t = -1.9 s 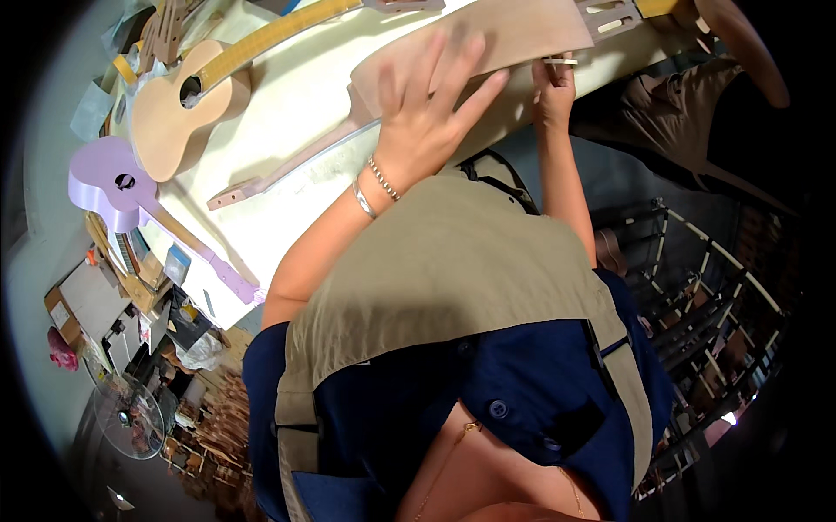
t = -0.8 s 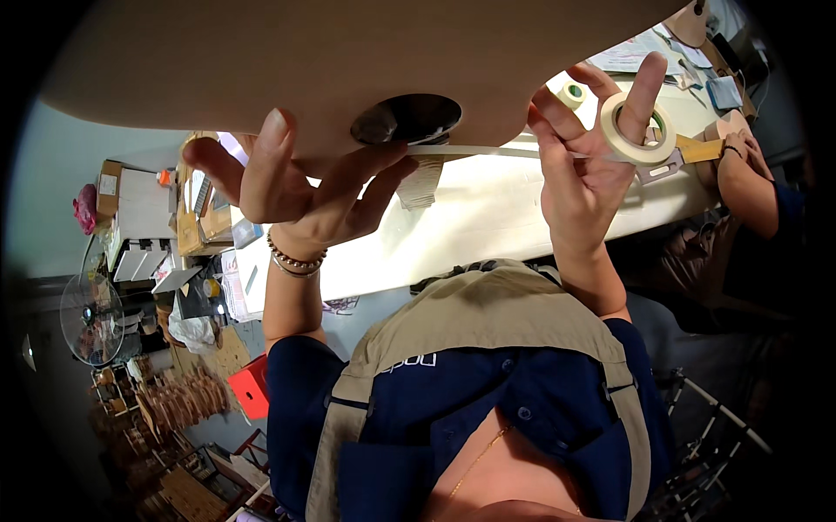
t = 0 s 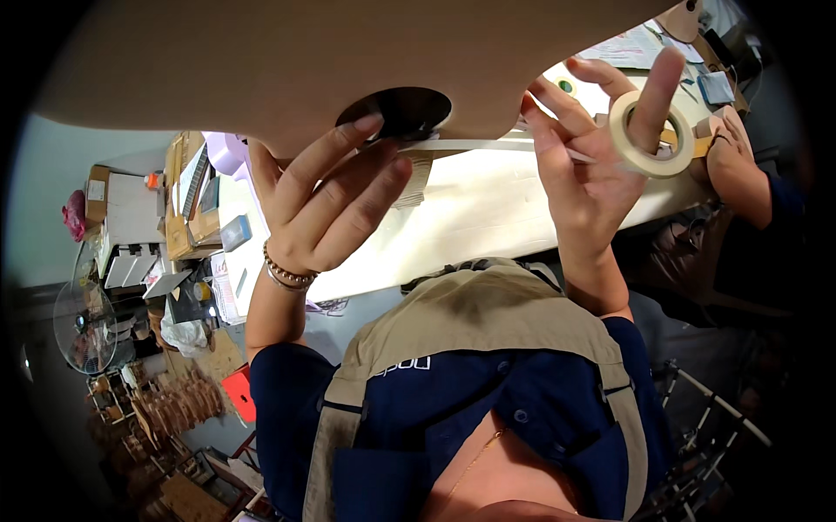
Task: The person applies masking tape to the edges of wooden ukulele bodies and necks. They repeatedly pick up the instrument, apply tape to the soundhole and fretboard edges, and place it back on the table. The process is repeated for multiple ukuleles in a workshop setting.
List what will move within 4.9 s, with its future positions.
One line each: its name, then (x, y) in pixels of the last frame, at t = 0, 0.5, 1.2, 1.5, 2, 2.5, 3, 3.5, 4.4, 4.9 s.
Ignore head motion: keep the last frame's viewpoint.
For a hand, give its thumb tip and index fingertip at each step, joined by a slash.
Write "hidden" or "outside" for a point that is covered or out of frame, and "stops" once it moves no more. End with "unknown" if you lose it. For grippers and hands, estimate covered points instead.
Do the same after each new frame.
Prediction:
unpainted wooden ukulele: (372, 72) (390, 73) (272, 99) (283, 179) (374, 195) (382, 197) (383, 197) (386, 197) (391, 197) (380, 186)
thin roll of masking tape: (650, 133) (683, 120) (415, 164) (422, 189) (454, 194) (470, 205) (546, 217) (594, 213) (588, 212) (588, 209)
left hand: (388, 164)/(403, 164) (402, 172)/(418, 146) (324, 171)/(312, 156) (331, 227)/(304, 222) (398, 224)/(384, 225) (390, 231)/(377, 229) (378, 235)/(379, 225) (394, 242)/(393, 227) (506, 241)/(535, 213) (528, 211)/(523, 210)
right hand: (541, 126)/(661, 54) (551, 103)/(646, 31) (370, 203)/(401, 121) (396, 229)/(381, 162) (431, 233)/(439, 171) (462, 213)/(452, 185) (525, 221)/(552, 187) (575, 209)/(598, 190) (566, 209)/(589, 189) (563, 205)/(591, 189)

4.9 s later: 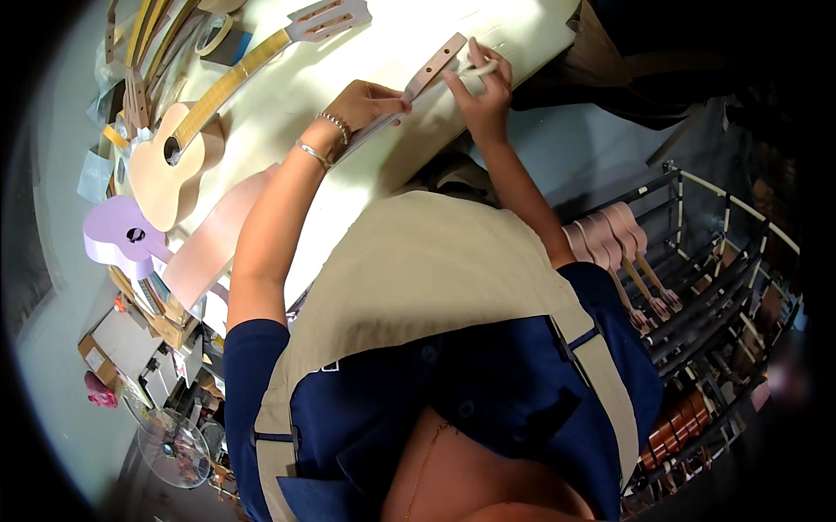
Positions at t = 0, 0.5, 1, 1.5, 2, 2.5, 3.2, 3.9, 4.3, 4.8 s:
unpainted wooden ukulele: (235, 211) (252, 203) (260, 225) (251, 239) (251, 227) (155, 175) (163, 168) (176, 158) stops
thin roll of masking tape: (481, 68) (515, 53) (492, 53) (492, 53) (492, 53) hidden hidden hidden hidden (496, 54)
left hand: (408, 109)/(407, 108) (377, 146)/(362, 119) (402, 140)/(383, 117) (299, 211)/(277, 192) (207, 337)/(196, 336) (123, 279)/(118, 279) (147, 77)/(108, 89) unknown
right hand: (449, 76)/(473, 41) (499, 70)/(512, 50) (410, 130)/(378, 92) (420, 119)/(381, 91) (422, 124)/(398, 103) (310, 52)/(308, 27) (291, 42)/(297, 14) (366, 147)/(367, 135) (380, 187)/(382, 177) (486, 66)/(499, 62)

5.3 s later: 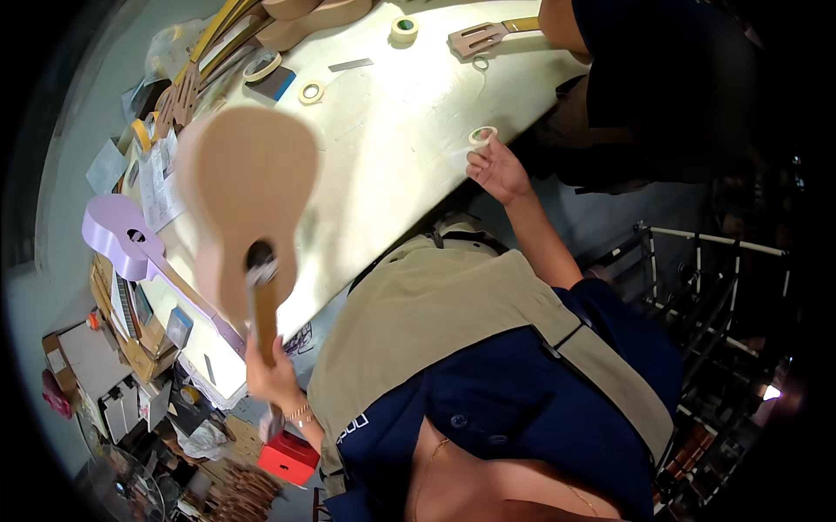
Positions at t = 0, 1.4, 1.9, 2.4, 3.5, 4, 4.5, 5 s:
unpainted wooden ukulele: (255, 228) (364, 132) (363, 135) (363, 140) (375, 133) (389, 122) (292, 38) (140, 158)
thin roll of masking tape: (483, 136) hidden (499, 89) (500, 92) (490, 88) (488, 98) outside outside
left hand: (276, 338)/(251, 333) (297, 236)/(298, 239) (253, 252)/(260, 254) (253, 258)/(248, 258) (332, 206)/(335, 186) (392, 160)/(400, 126) (256, 75)/(181, 24) (193, 212)/(144, 223)
right hand: (488, 138)/(478, 135) (461, 136)/(484, 96) (510, 96)/(531, 67) (508, 102)/(532, 73) (488, 102)/(517, 74) (474, 113)/(504, 90) outside (318, 82)/outside

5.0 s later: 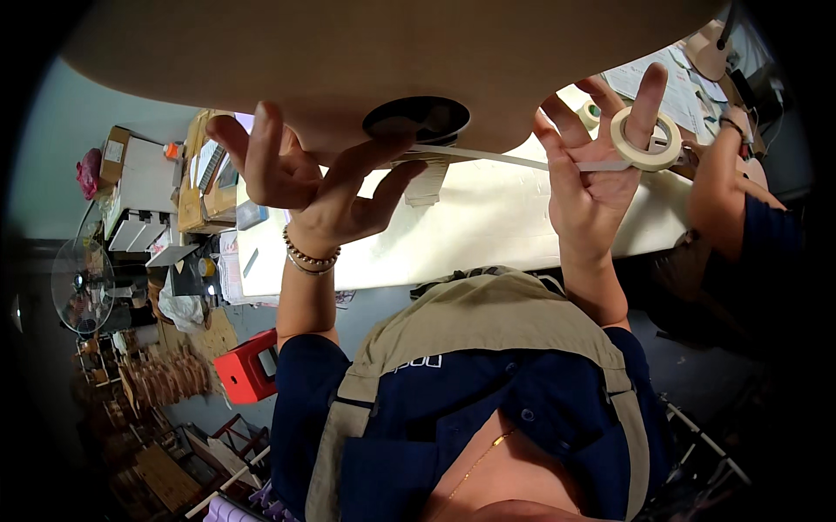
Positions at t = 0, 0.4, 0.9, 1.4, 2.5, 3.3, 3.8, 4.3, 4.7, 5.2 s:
unpainted wooden ukulele: (398, 78) (405, 84) (426, 78) (433, 83) (342, 121) (398, 186) (399, 176) (404, 186) stops
thin roll of masking tape: (645, 137) (652, 141) (704, 145) (702, 132) (487, 170) (506, 206) (325, 224) (471, 221) (507, 203) (530, 211)
left hand: (413, 150)/(390, 129) (411, 154)/(414, 148) (423, 168)/(444, 147) (415, 163)/(446, 147) (387, 176)/(367, 166) (416, 217)/(408, 218) (412, 219)/(408, 217) (417, 218)/(413, 216) (412, 218)/(403, 219) (398, 219)/(407, 212)
right hand: (553, 139)/(659, 75) (566, 139)/(667, 80) (598, 119)/(716, 69) (595, 115)/(706, 59) (456, 199)/(450, 144) (486, 206)/(490, 175) (342, 228)/(338, 220) (457, 215)/(445, 179) (484, 210)/(506, 169) (514, 212)/(539, 174)

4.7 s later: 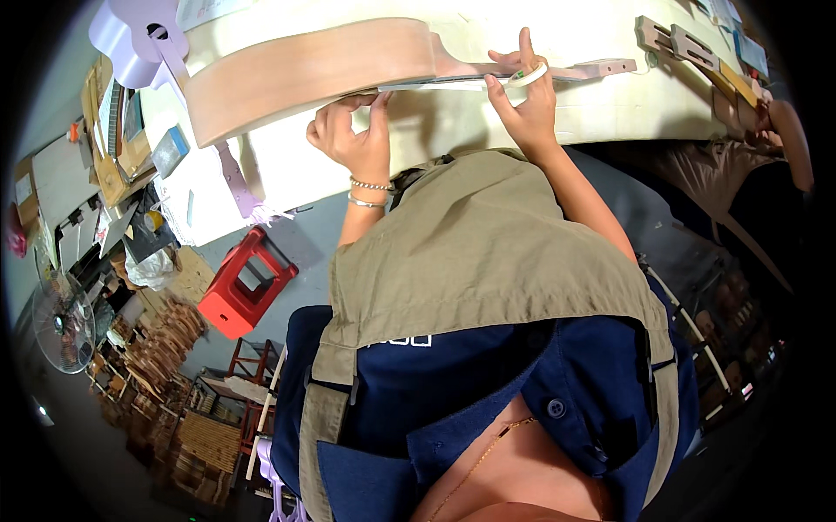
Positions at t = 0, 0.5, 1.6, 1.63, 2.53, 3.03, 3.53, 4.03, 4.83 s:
unpainted wooden ukulele: (363, 57) (359, 59) (365, 57) (364, 57) (366, 51) (342, 57) (337, 60) (340, 65) (337, 51)
thin roll of masking tape: (526, 73) (572, 94) (620, 87) (621, 87) (616, 84) (640, 139) (624, 99) stops
left hand: (382, 96)/(370, 100) (362, 100)/(376, 91) (412, 110)/(430, 74) (414, 109)/(433, 74) (559, 77)/(547, 74) (559, 74)/(546, 71) (503, 77)/(495, 68) (507, 94)/(507, 66) (293, 17)/outside
right hand: (489, 79)/(524, 28) (545, 91)/(584, 47) (593, 77)/(620, 61) (592, 77)/(619, 61) (587, 75)/(615, 59) (621, 118)/(634, 114) (538, 112)/(560, 52) (546, 97)/(552, 64) (549, 90)/(547, 58)

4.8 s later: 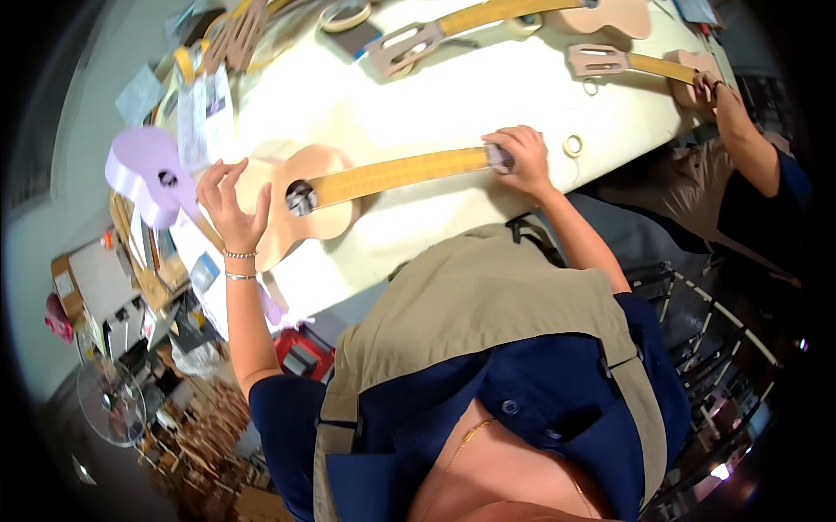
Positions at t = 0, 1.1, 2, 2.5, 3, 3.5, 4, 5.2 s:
unpainted wooden ukulele: (308, 196) (272, 164) (272, 164) (272, 164) (272, 164) (272, 164) hidden hidden
unpainted wooden ukulele: hidden (502, 65) (502, 147) (502, 147) (501, 147) (501, 150) (505, 150) (501, 140)
thin roll of masking tape: (573, 145) (595, 159) (522, 204) (622, 206) (652, 150) (649, 155) (647, 158) (612, 152)
left hand: (266, 179)/(252, 164) (394, 149)/(393, 126) (449, 221)/(444, 215) (380, 232)/(378, 231) (336, 226)/(340, 224) (337, 231)/(329, 225) (354, 237)/(362, 216) (491, 195)/(508, 185)
right hand: (500, 165)/(487, 139) (594, 165)/(589, 165) (482, 212)/(492, 184) (584, 200)/(613, 169) (631, 150)/(663, 132) (627, 155)/(657, 138) (629, 157)/(652, 136) (589, 149)/(617, 133)

